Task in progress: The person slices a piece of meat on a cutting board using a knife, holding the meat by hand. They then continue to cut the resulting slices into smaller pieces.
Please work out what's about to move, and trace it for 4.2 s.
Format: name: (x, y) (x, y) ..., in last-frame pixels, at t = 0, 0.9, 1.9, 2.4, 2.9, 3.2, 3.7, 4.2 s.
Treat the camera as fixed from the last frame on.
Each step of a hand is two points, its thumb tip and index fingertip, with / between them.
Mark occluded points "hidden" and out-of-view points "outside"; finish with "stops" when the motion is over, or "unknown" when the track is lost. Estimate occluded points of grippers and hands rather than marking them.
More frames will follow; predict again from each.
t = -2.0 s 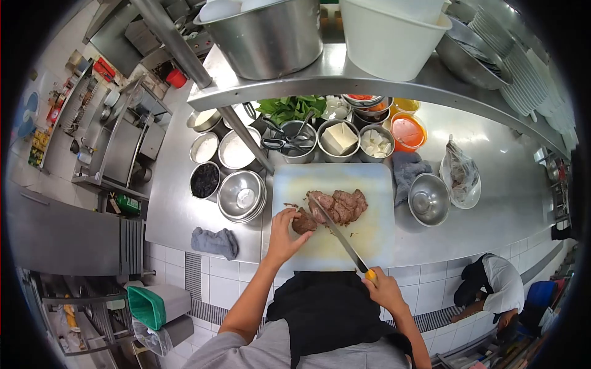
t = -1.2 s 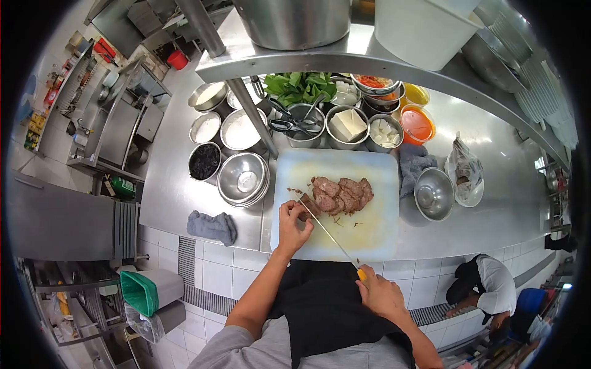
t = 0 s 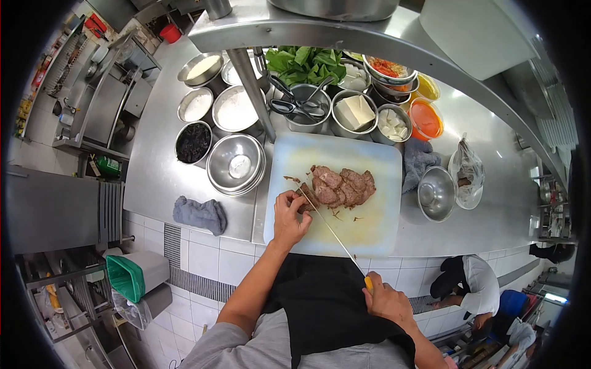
yellow-handled knife: (338, 240) (324, 219) (325, 217) (323, 213) (335, 222) (366, 222) (335, 235) (336, 238)
left hand: (306, 214)/(306, 200) (305, 211)/(304, 197) (323, 165)/(320, 152) (324, 163)/(319, 152) (316, 180)/(309, 165) (295, 218)/(286, 206) (302, 213)/(299, 200) (303, 211)/(300, 198)
right hand: (362, 293)/(373, 276) (348, 264)/(359, 256) (343, 249)/(349, 240) (338, 247)/(345, 236) (349, 250)/(355, 241) (374, 275)/(381, 263) (362, 288)/(369, 272) (363, 287)/(373, 275)

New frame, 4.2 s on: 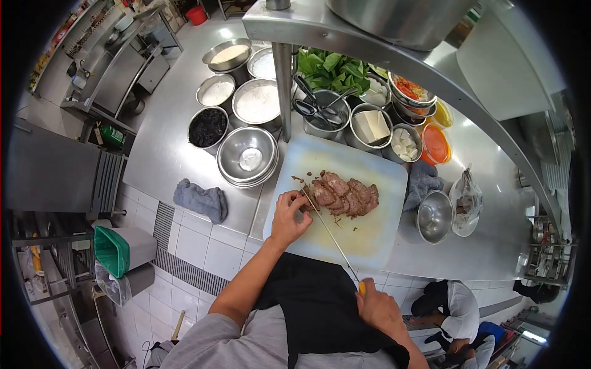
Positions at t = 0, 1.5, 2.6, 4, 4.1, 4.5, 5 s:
yellow-handled knife: (336, 244) (325, 225) (326, 227) (334, 239) (333, 239) (329, 237) (329, 236)
chunk of cooked meat: (306, 203) (304, 201) (306, 206) (303, 212) (303, 212) (301, 212) (291, 211)
left hand: (307, 214)/(307, 200) (307, 208)/(308, 199) (328, 175)/(332, 163) (308, 221)/(300, 199) (308, 221)/(301, 199) (307, 221)/(297, 199) (294, 223)/(277, 197)
right hand: (355, 295)/(366, 285) (339, 265)/(348, 257) (340, 265)/(348, 259) (351, 282)/(359, 272) (350, 279)/(358, 270) (345, 276)/(352, 267) unknown

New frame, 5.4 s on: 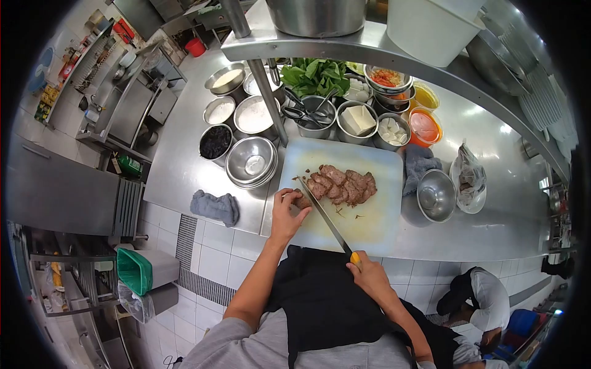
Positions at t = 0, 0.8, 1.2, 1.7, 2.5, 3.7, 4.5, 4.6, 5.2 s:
chunk of cooked meat: (301, 200) (304, 196) (296, 189) (304, 196) stops
left hand: (307, 209)/(299, 195) (303, 204)/(299, 194) (284, 189)/(283, 183) (304, 204)/(299, 187) (302, 207)/(296, 193) stops
right hand: (348, 265)/(357, 255) (351, 263)/(360, 252) (349, 261)/(358, 251) (348, 261)/(356, 250) (352, 266)/(361, 254) (361, 274)/(369, 265) (367, 274)/(376, 268) (366, 271)/(374, 266) (359, 266)/(368, 263)

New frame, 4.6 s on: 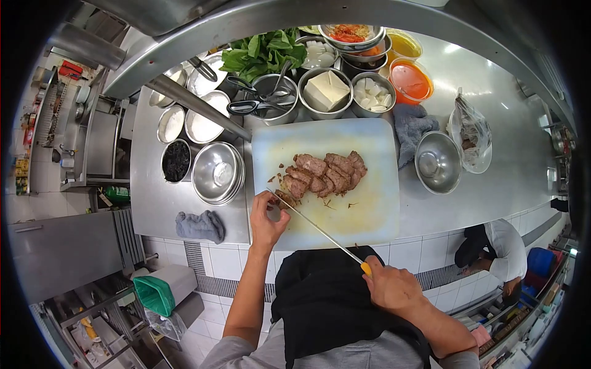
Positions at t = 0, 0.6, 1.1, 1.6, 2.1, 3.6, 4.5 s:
yellow-handled knife: (325, 234) (318, 230) (305, 217) (312, 223) (302, 215) (327, 224) (359, 211)
left hand: (281, 211)/(273, 194) (282, 210)/(273, 197) (283, 210)/(274, 195) (286, 210)/(277, 196) (287, 209)/(278, 194) (289, 205)/(278, 191) (288, 198)/(280, 181)
right hand: (365, 279)/(375, 270) (357, 274)/(367, 267) (347, 256)/(354, 248) (348, 262)/(355, 254) (338, 255)/(346, 248) (358, 262)/(367, 250) (380, 263)/(387, 251)

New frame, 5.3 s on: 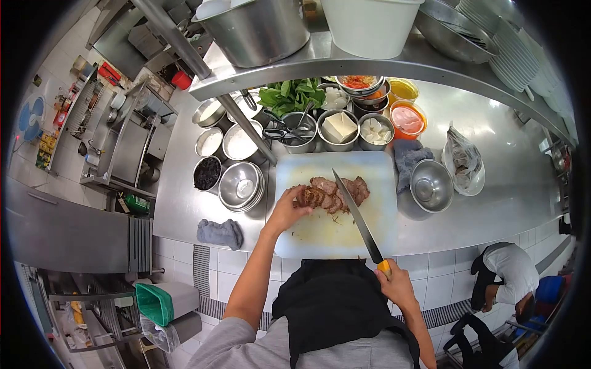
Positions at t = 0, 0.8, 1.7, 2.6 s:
yellow-handled knife: (362, 226) (378, 213) (372, 195) (336, 163)
chunk of cooked meat: (301, 198) (282, 223) (292, 178) (292, 178)
left hand: (308, 208)/(303, 186) (287, 231)/(283, 211) (303, 222)/(299, 208) (299, 242)/(289, 212)
right hand: (376, 272)/(383, 263) (391, 251)/(399, 237) (397, 229)/(404, 212) (367, 176)/(372, 160)

